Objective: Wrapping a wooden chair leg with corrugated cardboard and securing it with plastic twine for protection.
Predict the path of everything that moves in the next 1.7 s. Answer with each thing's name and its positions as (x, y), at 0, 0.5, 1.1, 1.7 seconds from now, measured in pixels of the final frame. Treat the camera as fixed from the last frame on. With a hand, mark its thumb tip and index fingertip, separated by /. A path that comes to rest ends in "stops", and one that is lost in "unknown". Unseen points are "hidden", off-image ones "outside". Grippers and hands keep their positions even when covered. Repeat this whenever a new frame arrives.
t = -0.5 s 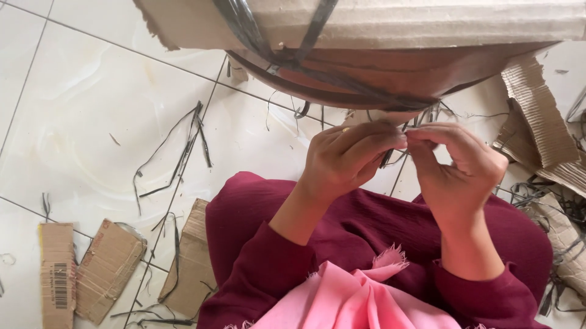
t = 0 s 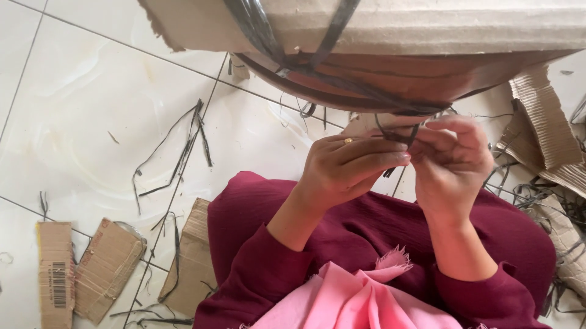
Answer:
black plastic twine: (401, 138) (398, 136) (390, 134) (389, 130)
left hand: (394, 157)/(404, 155) (392, 159)/(402, 157) (386, 160)/(396, 153) (365, 119)/(365, 114)
right hand: (410, 150)/(438, 128) (418, 134)/(412, 126) (402, 150)/(403, 138) (409, 147)/(405, 154)

